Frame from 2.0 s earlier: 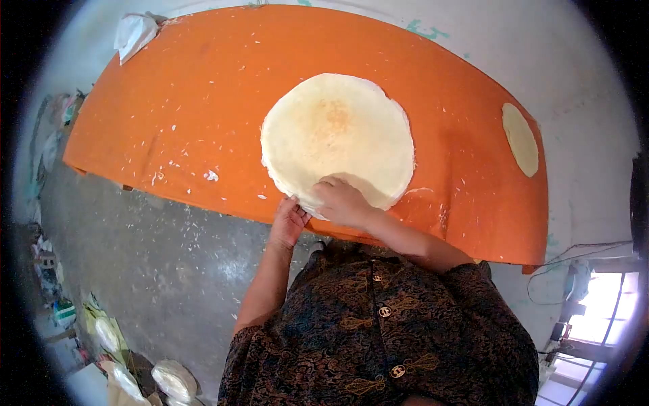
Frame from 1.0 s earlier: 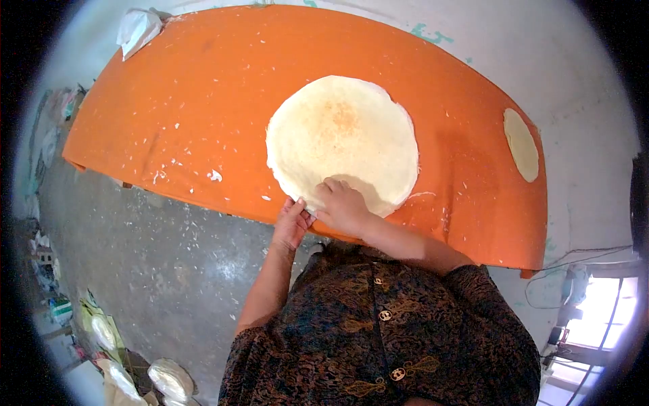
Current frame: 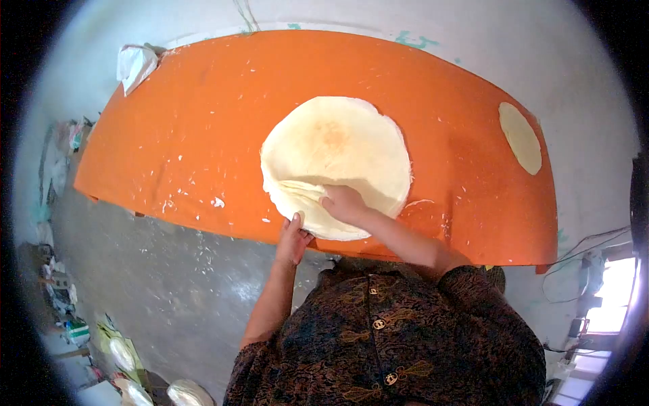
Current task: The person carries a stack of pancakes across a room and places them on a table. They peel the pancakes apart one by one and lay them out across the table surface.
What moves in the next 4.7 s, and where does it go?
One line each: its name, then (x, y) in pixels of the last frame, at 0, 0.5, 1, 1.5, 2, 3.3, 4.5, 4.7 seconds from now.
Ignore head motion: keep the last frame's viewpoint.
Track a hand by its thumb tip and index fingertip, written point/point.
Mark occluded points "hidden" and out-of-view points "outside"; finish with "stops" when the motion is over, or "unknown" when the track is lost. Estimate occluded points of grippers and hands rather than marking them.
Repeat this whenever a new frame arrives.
large stack of pale pancakes: (336, 171) (346, 174) (339, 167) (351, 170) (304, 158) (290, 162) (274, 159) (282, 164)
thin batch of pale pancakes: (336, 154) (414, 100) (524, 216) stops
left hand: (297, 214)/(300, 208) (302, 212)/(309, 205) (297, 211)/(296, 204) (298, 208)/(310, 201) (253, 178)/(259, 175) (242, 205)/(257, 200) (245, 203)/(254, 197) (247, 199)/(255, 197)
right hand: (324, 202)/(324, 197) (485, 126)/(477, 119) (538, 266)/(534, 264) (465, 201)/(472, 191) (359, 189)/(367, 189) (299, 203)/(302, 191) (254, 203)/(255, 193) (263, 179)/(267, 180)

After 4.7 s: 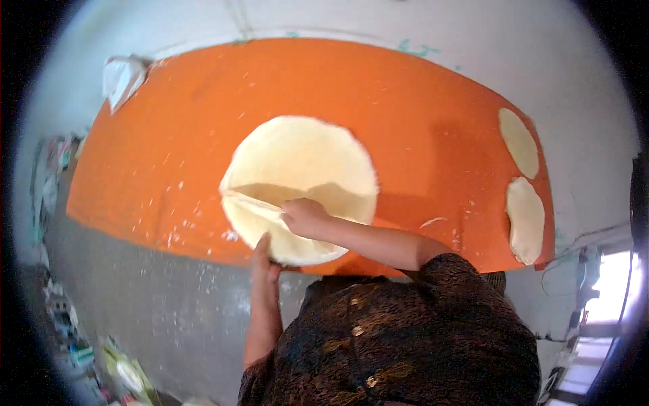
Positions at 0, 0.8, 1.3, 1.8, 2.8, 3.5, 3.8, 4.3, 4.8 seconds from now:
large stack of pale pancakes: (299, 193) (312, 186) (287, 186) (284, 190) (284, 193) (280, 193) (282, 193) (274, 193) (260, 171)
thin batch of pale pancakes: (301, 175) (428, 92) stops
thin batch of pale pancakes: hidden hidden (288, 180) (290, 182) (442, 210) (482, 189) (454, 202) (447, 195) (447, 195)
thin batch of pale pancakes: hidden hidden hidden hidden hidden hidden hidden (282, 178) (307, 225)
left hand: (266, 234)/(273, 229) (249, 232)/(265, 220) (238, 215)/(255, 209) (244, 215)/(257, 211) (223, 199)/(231, 194) (217, 201)/(225, 197) (220, 200)/(225, 196) (220, 202)/(231, 201) (216, 196)/(229, 196)
right hand: (286, 216)/(289, 215) (423, 120)/(424, 123) (259, 238)/(263, 201) (272, 221)/(277, 222) (484, 236)/(482, 235) (529, 211)/(525, 209) (462, 223)/(463, 219) (312, 171)/(323, 167) (318, 127)/(326, 124)

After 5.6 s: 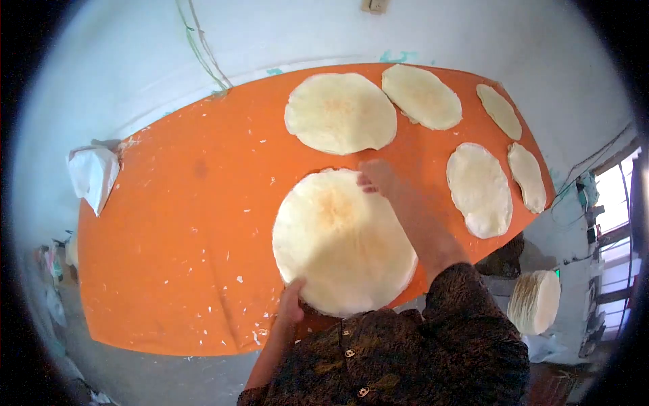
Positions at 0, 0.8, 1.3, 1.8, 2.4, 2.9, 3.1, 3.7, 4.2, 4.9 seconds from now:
large stack of pale pancakes: (344, 242) (340, 251) (340, 252) (338, 253) (283, 270) (239, 279) (238, 278) (235, 277) (238, 280) (218, 296)
thin batch of pale pancakes: hidden (343, 239) (343, 238) (343, 237) (333, 214) (396, 224) (404, 236) (401, 137) (391, 219) (391, 219)
left hand: (303, 282)/(308, 276) (304, 286)/(313, 273) (311, 280)/(311, 269) (317, 285)/(314, 270) (229, 267)/(236, 261) (188, 312)/(197, 304) (194, 316)/(203, 307) (194, 315)/(199, 306) (194, 317)/(200, 305) (188, 320)/(194, 314)
right hand: (364, 161)/(362, 164) (326, 291)/(328, 275) (327, 282)/(331, 275) (325, 280)/(327, 274) (360, 188)/(364, 181) (444, 241)/(441, 241) (456, 249)/(451, 250) (496, 117)/(489, 118) (450, 263)/(453, 259) (237, 302)/(233, 291)

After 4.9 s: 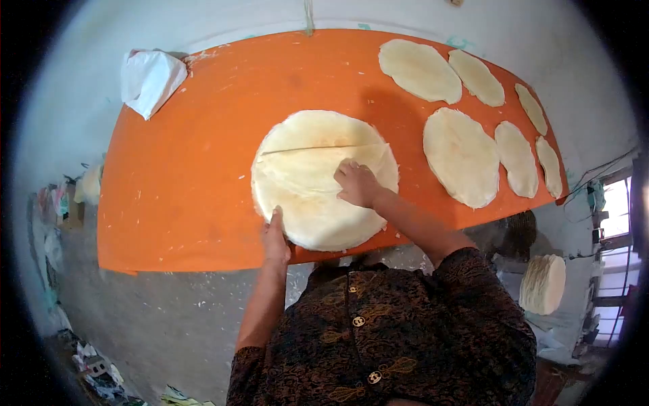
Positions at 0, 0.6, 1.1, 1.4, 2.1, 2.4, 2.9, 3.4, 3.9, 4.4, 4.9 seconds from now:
large stack of pale pancakes: (324, 183) (322, 187) (326, 177) (327, 174) (328, 172) (326, 172) (325, 174) (326, 173) (327, 175) (220, 199) (208, 210)
thin batch of pale pancakes: (324, 154) (321, 156) (334, 41) (347, 24) (331, 57) stops
thin batch of pale pancakes: hidden hidden hidden hidden (329, 170) (329, 171) (328, 171) (330, 171) (330, 172) (330, 128) (350, 153)
left hand: (278, 209)/(281, 206) (261, 213)/(277, 204) (259, 213)/(276, 201) (261, 212)/(277, 203) (274, 193)/(282, 188) (277, 194)/(289, 189) (293, 194)/(290, 186) (301, 196)/(293, 186) (291, 193)/(289, 188) (173, 230)/(177, 226) (171, 254)/(179, 249)
right hand: (342, 192)/(341, 179) (329, 117)/(333, 115) outside (362, 36)/(360, 35) (297, 208)/(299, 189) (302, 201)/(304, 186) (300, 196)/(306, 190) (298, 188)/(299, 191) (293, 177)/(298, 180) (392, 98)/(388, 100) (409, 166)/(407, 167)

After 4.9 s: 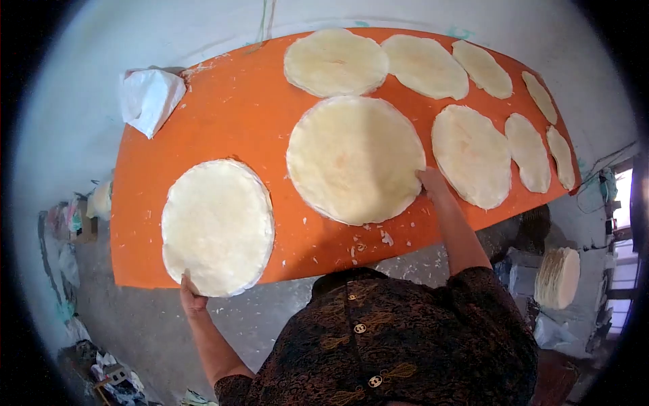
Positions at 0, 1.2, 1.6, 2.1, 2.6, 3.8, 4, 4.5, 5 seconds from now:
large stack of pale pancakes: (217, 227) (210, 230) (212, 230) (203, 234) (204, 235) (130, 154) (199, 212) (217, 206) (217, 206)
thin batch of pale pancakes: (356, 159) (375, 162) stops
thin batch of pale pancakes: hidden (213, 223) (215, 221) (268, 141) (238, 67) (237, 87) stops
left hand: (184, 273)/(192, 266) (166, 268)/(176, 258) (177, 265)/(178, 258) (164, 274)/(169, 272) (163, 273)/(168, 266) (120, 219)/(122, 211) (207, 257)/(207, 255) (393, 323)/(387, 312) (449, 300)/(438, 293)
right hand: (418, 171)/(415, 172) (182, 269)/(184, 253) (182, 255)/(190, 250) (253, 93)/(259, 95) (194, 25)/(204, 25) (270, 201)/(274, 198) (307, 223)/(310, 216) (453, 306)/(452, 304) (474, 313)/(471, 314)

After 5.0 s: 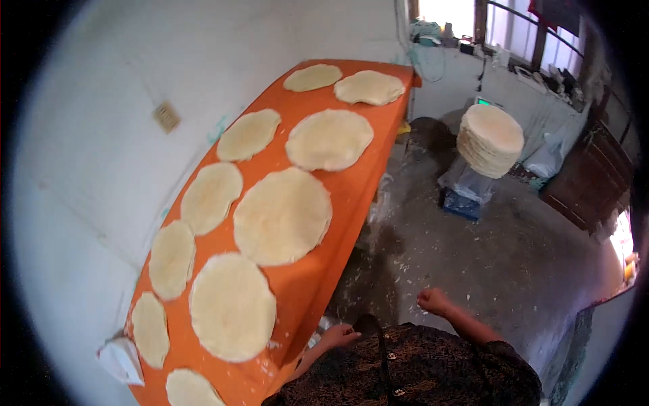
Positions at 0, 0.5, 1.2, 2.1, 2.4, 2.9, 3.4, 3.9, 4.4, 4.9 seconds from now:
thin batch of yellowish pancakes: (312, 77) (312, 77) (312, 77) (312, 77) (312, 77) (315, 79) (315, 63) (296, 73) (338, 125) (340, 115)
left hand: (360, 335)/(352, 336) (404, 221)/(402, 229) (411, 143)/(414, 150) (365, 98)/(365, 103) (363, 95)/(364, 98) (378, 114)/(378, 118) (367, 93)/(370, 94) (346, 104)/(351, 101) (338, 128)/(335, 126) (341, 115)/(338, 116)
right hand: (418, 303)/(422, 303) (457, 278)/(460, 280) (438, 122)/(438, 126) (393, 73)/(395, 74) (363, 61)/(363, 63) (332, 71)/(333, 73) (316, 50)/(316, 51) (308, 39)/(304, 43) (340, 101)/(329, 100) (353, 109)/(344, 112)

